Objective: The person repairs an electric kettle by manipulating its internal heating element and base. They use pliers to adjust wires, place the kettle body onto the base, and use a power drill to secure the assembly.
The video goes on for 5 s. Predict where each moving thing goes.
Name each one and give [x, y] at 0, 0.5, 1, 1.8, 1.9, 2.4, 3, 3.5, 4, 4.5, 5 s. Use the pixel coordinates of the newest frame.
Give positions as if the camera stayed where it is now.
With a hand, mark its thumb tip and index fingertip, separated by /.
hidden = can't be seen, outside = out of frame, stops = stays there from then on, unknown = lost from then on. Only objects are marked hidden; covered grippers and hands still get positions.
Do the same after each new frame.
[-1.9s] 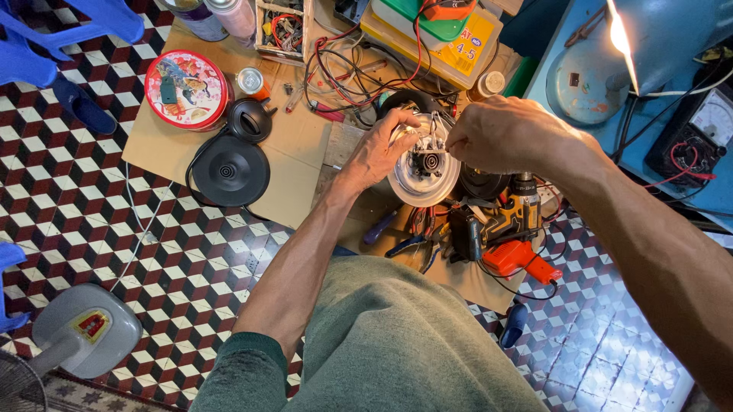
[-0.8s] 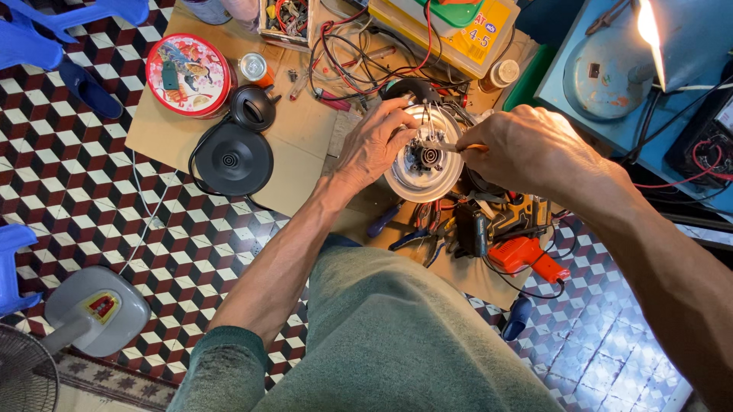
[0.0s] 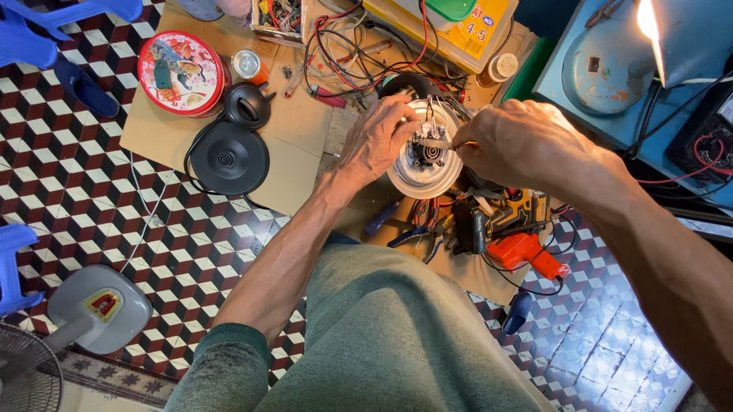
electric kettle body with exposed metal underside: [425, 152] [424, 148] [421, 148] [422, 150] [427, 147] [424, 135] [417, 140] [412, 135] stops
orange-handled knife: [455, 145] [451, 144] [452, 146] [501, 171] [518, 174] [496, 176] stops
pliers with red and black handles: [424, 212] [424, 212] [424, 212] [424, 212] [424, 212] [415, 203] [460, 217] [414, 191] [422, 179] [421, 176] [420, 170]
left hand: [416, 127]/[411, 118] [415, 125]/[408, 116] [412, 122]/[403, 116] [402, 126]/[407, 114] [397, 140]/[405, 121] [401, 147]/[395, 120] [401, 170]/[386, 129] [394, 161]/[387, 129] [395, 162]/[388, 129] [395, 161]/[388, 129] [401, 160]/[395, 128]
right hand: [469, 145]/[473, 157] [456, 146]/[451, 148] [456, 150]/[452, 149] [517, 182]/[511, 173] [528, 186]/[530, 175] [414, 202]/[433, 194] [450, 228]/[459, 217] [410, 195]/[403, 204] [414, 184]/[408, 193] [416, 181]/[408, 189] [412, 178]/[409, 197]

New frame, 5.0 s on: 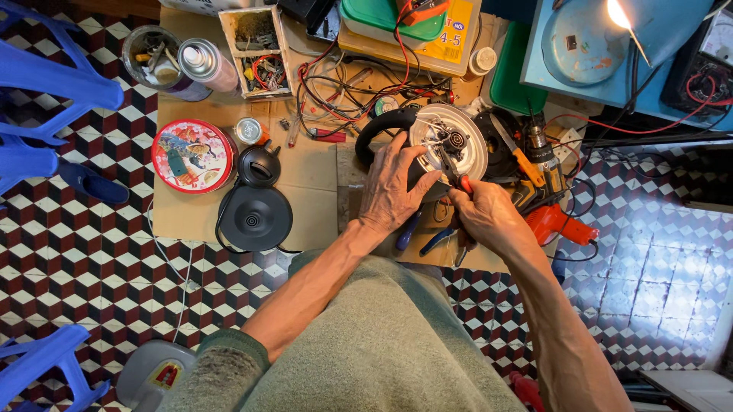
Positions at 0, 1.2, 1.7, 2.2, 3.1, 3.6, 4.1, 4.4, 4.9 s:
electric kettle body with exposed metal underside: [443, 148] [443, 146] [443, 147] [444, 147] [439, 146] [440, 146] [440, 146] [438, 162] [431, 188]
pliers with red and black handles: [457, 181] [457, 174] [459, 176] [461, 173] [460, 166] [460, 165] [460, 165] [463, 198] [464, 237]
left hand: [436, 176]/[421, 148] [438, 175]/[423, 145] [438, 175]/[423, 145] [439, 175]/[424, 145] [439, 170]/[422, 140] [438, 168]/[422, 138] [437, 169]/[422, 139] [421, 192]/[410, 167] [399, 210]/[404, 205]
right hand: [451, 190]/[450, 206] [453, 188]/[451, 208] [454, 191]/[456, 210] [457, 191]/[456, 205] [458, 181]/[461, 202] [456, 181]/[469, 200] [457, 182]/[465, 202] [454, 215]/[455, 226] [451, 247]/[454, 249]

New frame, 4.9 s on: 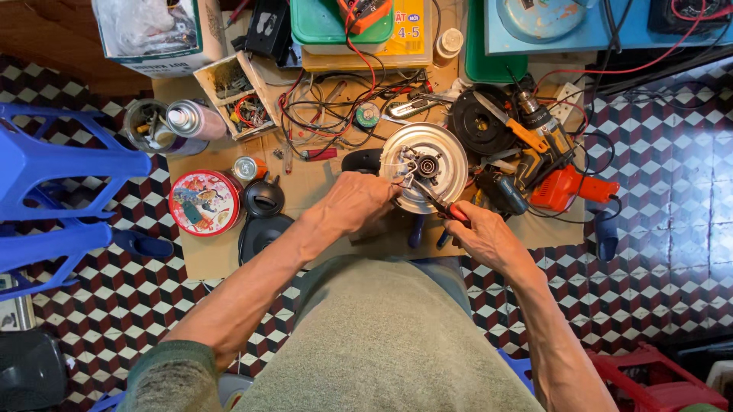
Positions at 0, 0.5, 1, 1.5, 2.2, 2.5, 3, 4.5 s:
pliers with red and black handles: [444, 208] [444, 214] [422, 196] [413, 188] [409, 192] [409, 192] [410, 194] [417, 194]
left hand: [391, 198]/[395, 192] [400, 168]/[399, 162] [395, 155]/[388, 149] [382, 156]/[377, 154] [386, 155]/[381, 154] [386, 157]/[380, 155] [385, 159]/[379, 160] [385, 165]/[390, 155]
right hand: [450, 223]/[456, 223] [448, 227]/[453, 232] [426, 200]/[410, 206] [416, 193]/[404, 207] [415, 199]/[398, 206] [415, 196]/[398, 207] [413, 197]/[408, 215] [424, 199]/[408, 211]

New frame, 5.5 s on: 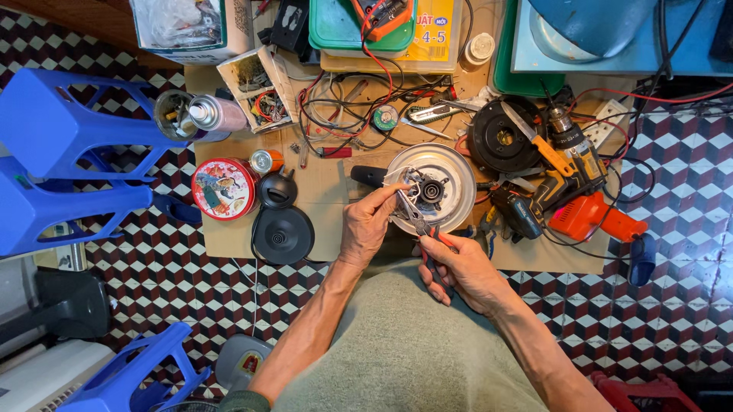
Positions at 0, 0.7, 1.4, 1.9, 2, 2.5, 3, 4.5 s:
electric kettle body with exposed metal underside: [429, 190] [429, 190] [429, 190] [429, 190] [429, 190] [429, 190] [423, 174] [428, 164]
pliers with red and black handles: [425, 231] [423, 229] [418, 233] [419, 233] [419, 233] [505, 221] hidden hidden
left hand: [397, 195]/[404, 183] [398, 193]/[405, 182] [398, 194]/[405, 181] [399, 193]/[401, 180] [399, 194]/[402, 181] [396, 189]/[399, 174] [401, 210]/[404, 200] [405, 174]/[399, 167]
right hand: [429, 236]/[422, 254] [424, 236]/[420, 255] [421, 242]/[403, 245] [421, 241]/[408, 251] [422, 240]/[409, 251] [500, 226]/[489, 231] [467, 170]/[466, 153] [469, 162]/[464, 148]

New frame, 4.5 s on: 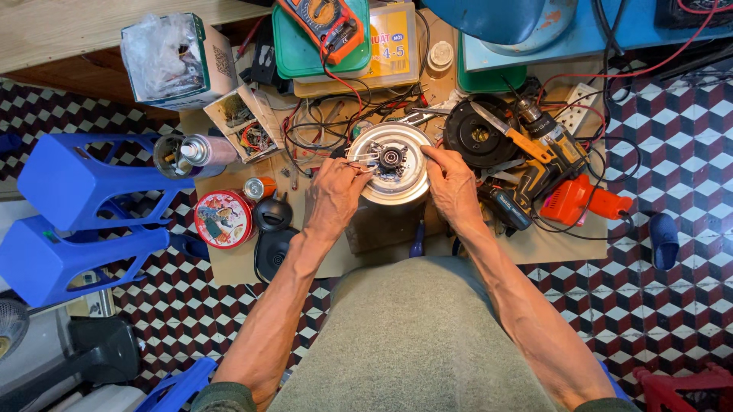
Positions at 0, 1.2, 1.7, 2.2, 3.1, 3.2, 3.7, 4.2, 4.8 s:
right hand: [430, 161]/[425, 149] [430, 160]/[423, 149] [430, 162]/[423, 149] [429, 162]/[422, 149] [410, 172]/[419, 150] stops

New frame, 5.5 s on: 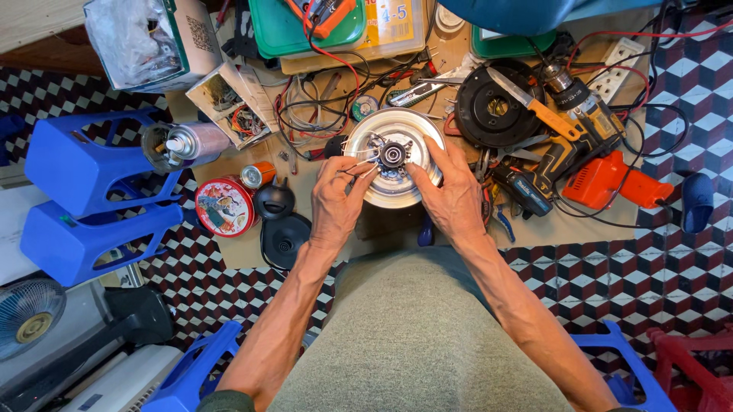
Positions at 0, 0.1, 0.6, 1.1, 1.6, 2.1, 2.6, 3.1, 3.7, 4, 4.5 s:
electric kettle body with exposed metal underside: [394, 161] [393, 159] [396, 155] [398, 155] [397, 156] [386, 166] [378, 171] [377, 178] [380, 174] [378, 180] [376, 182]
left hand: [373, 175]/[368, 168] [372, 177]/[368, 166] [369, 171]/[366, 162] [373, 169]/[368, 160] [372, 168]/[370, 160] [349, 186]/[341, 169] [341, 179]/[331, 158] [344, 191]/[343, 172] [344, 189]/[345, 169] [344, 184]/[334, 169] [345, 188]/[334, 171]
right hand: [410, 170]/[427, 137] [410, 169]/[427, 137] [411, 166]/[428, 133] [412, 165]/[430, 131] [411, 165]/[430, 133] [411, 168]/[425, 141] [405, 203]/[422, 175] [399, 210]/[415, 180] [401, 209]/[420, 179] [400, 213]/[419, 184] [391, 204]/[422, 180]

